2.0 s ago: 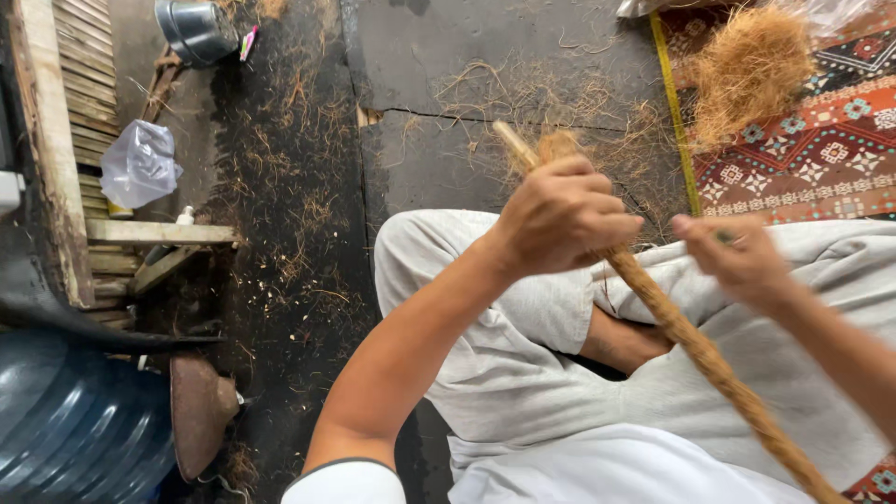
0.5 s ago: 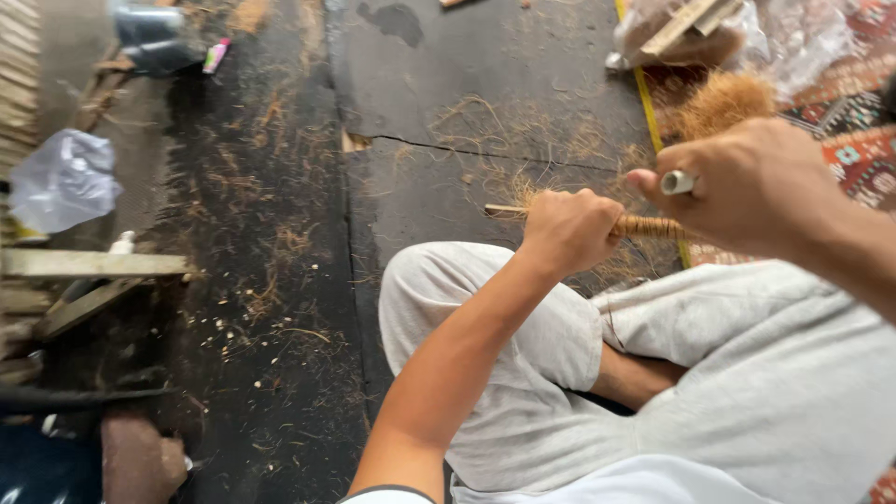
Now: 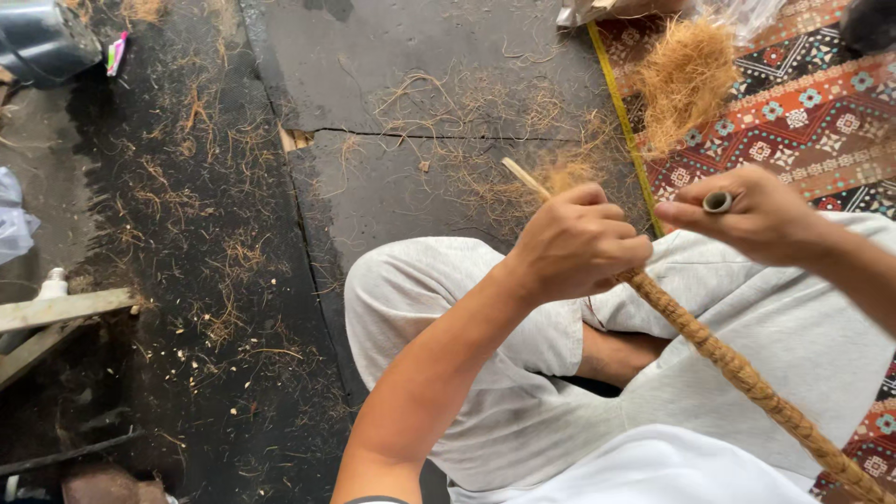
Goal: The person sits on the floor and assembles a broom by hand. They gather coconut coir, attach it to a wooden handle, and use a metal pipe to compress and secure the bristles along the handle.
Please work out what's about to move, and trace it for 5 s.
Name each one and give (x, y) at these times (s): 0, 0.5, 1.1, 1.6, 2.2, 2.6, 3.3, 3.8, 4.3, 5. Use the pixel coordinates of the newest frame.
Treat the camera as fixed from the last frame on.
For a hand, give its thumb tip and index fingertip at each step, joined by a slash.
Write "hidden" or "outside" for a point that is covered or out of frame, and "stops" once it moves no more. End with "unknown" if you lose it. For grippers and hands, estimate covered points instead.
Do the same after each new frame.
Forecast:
coir-wrapped wooden stick: (693, 330) (619, 260) (612, 135) (517, 46) (572, 54) (644, 89) (685, 278) (653, 287) (587, 241) (543, 37)
short gray pipe with thread: (718, 203) (617, 170) (616, 161) (578, 162) (616, 161) (570, 230) (651, 202) (629, 199) (562, 145) (589, 148)
left hand: (641, 255)/(615, 263) (548, 160)/(549, 160) (536, 135)/(522, 145) (519, 136)/(515, 151) (540, 138)/(533, 155) (563, 145)/(551, 159) (610, 226)/(614, 219) (582, 208)/(587, 199) (515, 139)/(510, 139) (519, 126)/(513, 146)
right hand: (671, 215)/(708, 242) (581, 163)/(602, 192) (578, 170)/(597, 183) (542, 161)/(566, 193) (585, 155)/(608, 191) (555, 227)/(572, 236) (625, 215)/(640, 237) (596, 196)/(596, 219) (532, 141)/(532, 159) (554, 133)/(567, 167)

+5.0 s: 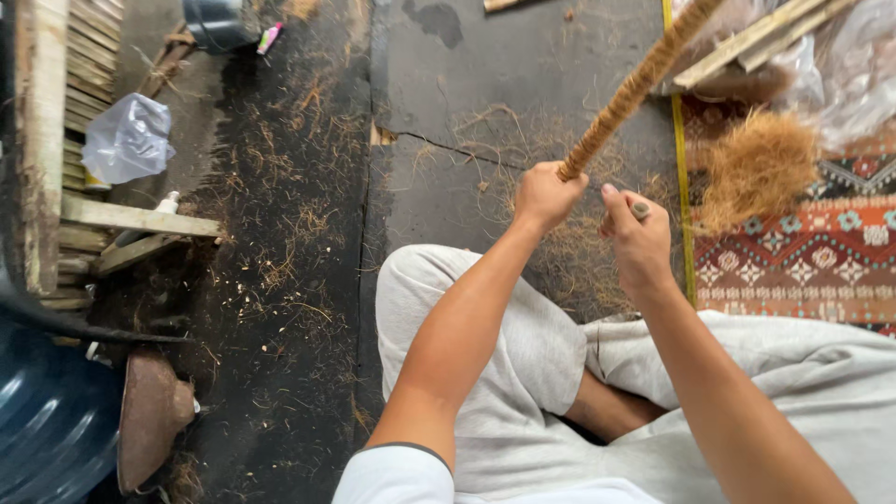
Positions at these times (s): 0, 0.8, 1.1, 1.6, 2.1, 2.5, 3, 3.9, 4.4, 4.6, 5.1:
coir-wrapped wooden stick: (624, 101) (727, 316) (715, 364) (655, 336) (623, 304) (705, 137) (705, 123) (704, 142) (704, 138) (706, 153) (714, 171)
short gray pipe with thread: (640, 211) (692, 212) (729, 272) (641, 247) (606, 217) (593, 216) (678, 208) (688, 226) (688, 228) (692, 227) (703, 235)
left hand: (581, 175)/(572, 192) (642, 265)/(632, 264) (656, 295)/(647, 291) (616, 238)/(624, 230) (590, 176)/(571, 177) (581, 169)/(572, 179) (625, 208)/(615, 138) (645, 215)/(635, 217) (648, 216)/(641, 214) (654, 206)/(639, 208) (673, 217)/(668, 179)
right hand: (609, 189)/(614, 224) (649, 220)/(683, 236) (686, 272)/(715, 313) (620, 225)/(617, 204) (583, 199)/(580, 179) (577, 201)/(588, 178) (632, 190)/(624, 194) (636, 211)/(633, 214) (638, 210)/(633, 206) (642, 206)/(648, 221) (658, 214)/(660, 213)

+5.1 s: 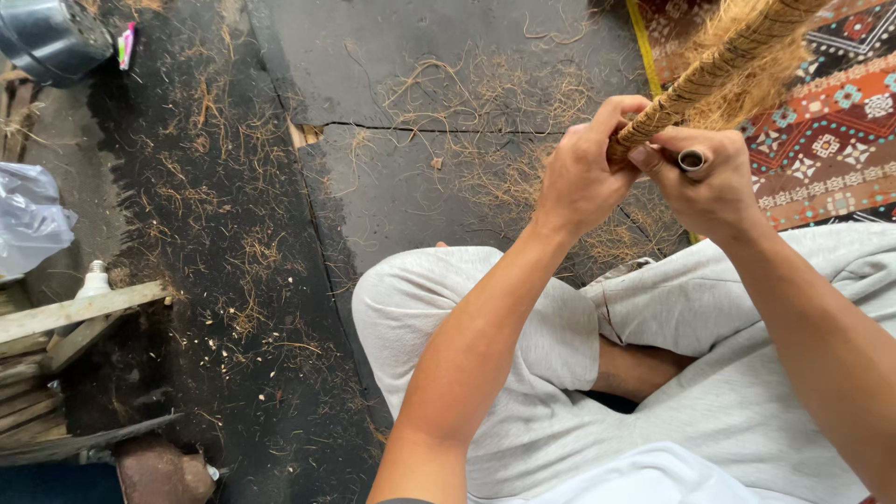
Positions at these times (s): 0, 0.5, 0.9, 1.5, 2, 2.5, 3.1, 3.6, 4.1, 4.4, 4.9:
coir-wrapped wooden stick: (693, 84) (667, 95) (663, 101) (657, 96) (688, 74) (605, 1) (710, 146) (693, 196) (681, 205) (734, 221) (737, 231)
short gray pipe with thread: (693, 161) (666, 163) (674, 155) (671, 155) (698, 107) (645, 158) (715, 98) (693, 156) (669, 175) (676, 182) (655, 196)
left hand: (656, 151)/(642, 108) (628, 144)/(620, 139) (632, 148)/(630, 135) (637, 142)/(629, 141) (652, 129)/(647, 140) (592, 80)/(582, 110) (642, 148)/(630, 176) (638, 171)/(631, 181) (639, 196)/(643, 154) (646, 201)/(635, 198) (615, 220)/(615, 207)
right hand: (637, 150)/(638, 146) (615, 145)/(618, 145) (627, 140)/(629, 140) (636, 131)/(631, 157) (666, 97)/(672, 107) (608, 134)/(637, 170) (668, 127)/(730, 136) (664, 170)/(691, 190) (655, 193)/(666, 182) (654, 193)/(674, 186) (651, 210)/(655, 193)

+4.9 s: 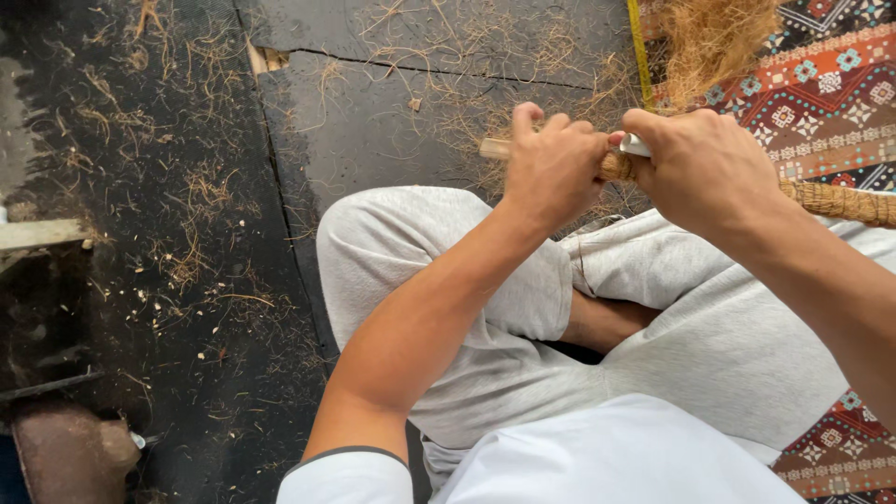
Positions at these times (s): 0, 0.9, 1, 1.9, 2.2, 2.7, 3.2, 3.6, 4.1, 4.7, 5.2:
coir-wrapped wooden stick: (707, 182) (710, 181) (706, 182) (743, 114) (711, 94) (558, 87) (645, 108) hidden (609, 185) (745, 98) (750, 171)
short gray pipe with thread: (634, 144) (636, 146) (631, 147) (678, 57) (617, 46) (558, 12) outside outside outside outside (856, 181)
left hand: (592, 172)/(593, 158) (606, 172)/(609, 158) (595, 171)/(598, 168) (666, 131)/(667, 131) (583, 105)/(601, 104) (487, 63)/(524, 40) outside unknown
right hand: (629, 159)/(634, 142) (626, 162)/(640, 147) (623, 161)/(638, 146) (655, 55)/(684, 67) (603, 33)/(626, 58) (514, 2)/(548, 33) outside outside (836, 140)/(891, 174) (882, 159)/(843, 222) (786, 164)/(765, 198)

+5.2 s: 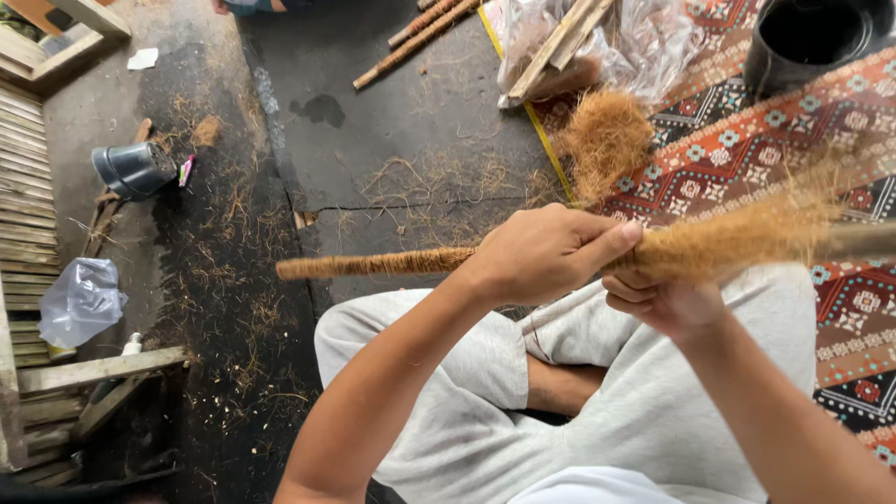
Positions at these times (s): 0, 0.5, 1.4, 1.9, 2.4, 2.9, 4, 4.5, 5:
coir-wrapped wooden stick: (567, 253) (486, 283) (535, 277) (502, 310) (487, 289) (492, 283) (457, 261) (466, 261) (460, 151)
short gray pipe with thread: (674, 245) (648, 236) (639, 240) (635, 243) (627, 278) (636, 310) (602, 310) (598, 337) (585, 280)
left hand: (636, 235)/(634, 245) (601, 289)/(578, 305) (614, 238)/(589, 280) (601, 312)/(579, 331) (600, 267)/(578, 288) (612, 242)/(590, 263) (586, 326)/(531, 335) (552, 330)/(539, 323) (548, 251)/(566, 265)
right hand: (640, 238)/(638, 265) (608, 251)/(656, 281) (636, 281)/(624, 312) (605, 262)/(659, 280) (595, 271)/(615, 287) (604, 287)/(616, 303) (584, 320)/(594, 333) (566, 324)/(573, 335) (564, 274)/(551, 268)

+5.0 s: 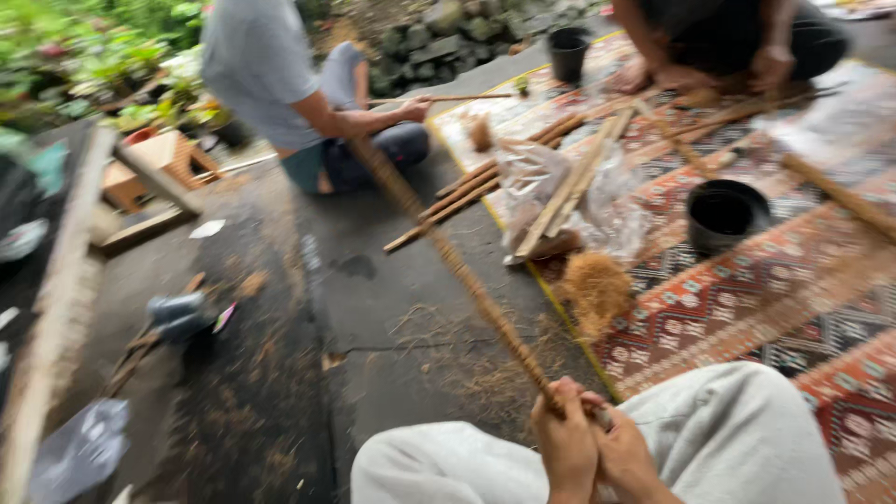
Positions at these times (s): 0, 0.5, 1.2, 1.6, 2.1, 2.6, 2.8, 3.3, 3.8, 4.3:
coir-wrapped wooden stick: (483, 301) (583, 259) (553, 283) (545, 273) (539, 280) (565, 275) (612, 271) (651, 387) (645, 400) (649, 419)
short gray pipe with thread: (602, 417) (612, 357) (650, 356) (656, 361) (650, 362) (658, 373) (629, 391) (618, 329) (619, 387) (608, 371)
left hand: (566, 385)/(584, 398) (565, 343)/(568, 353) (604, 366)/(603, 387) (607, 379)/(605, 391) (604, 367)/(603, 394) (593, 336)/(591, 365) (594, 317)/(589, 348) (598, 356)/(583, 371) (571, 373)/(564, 388) (589, 391)/(577, 406)
right hand: (581, 411)/(568, 407) (588, 350)/(586, 359) (621, 338)/(613, 352) (629, 349)/(631, 366) (623, 351)/(635, 376) (628, 364)/(654, 393) (605, 387)/(630, 395) (594, 343)/(616, 345) (597, 400)/(624, 393) (592, 382)/(615, 380)

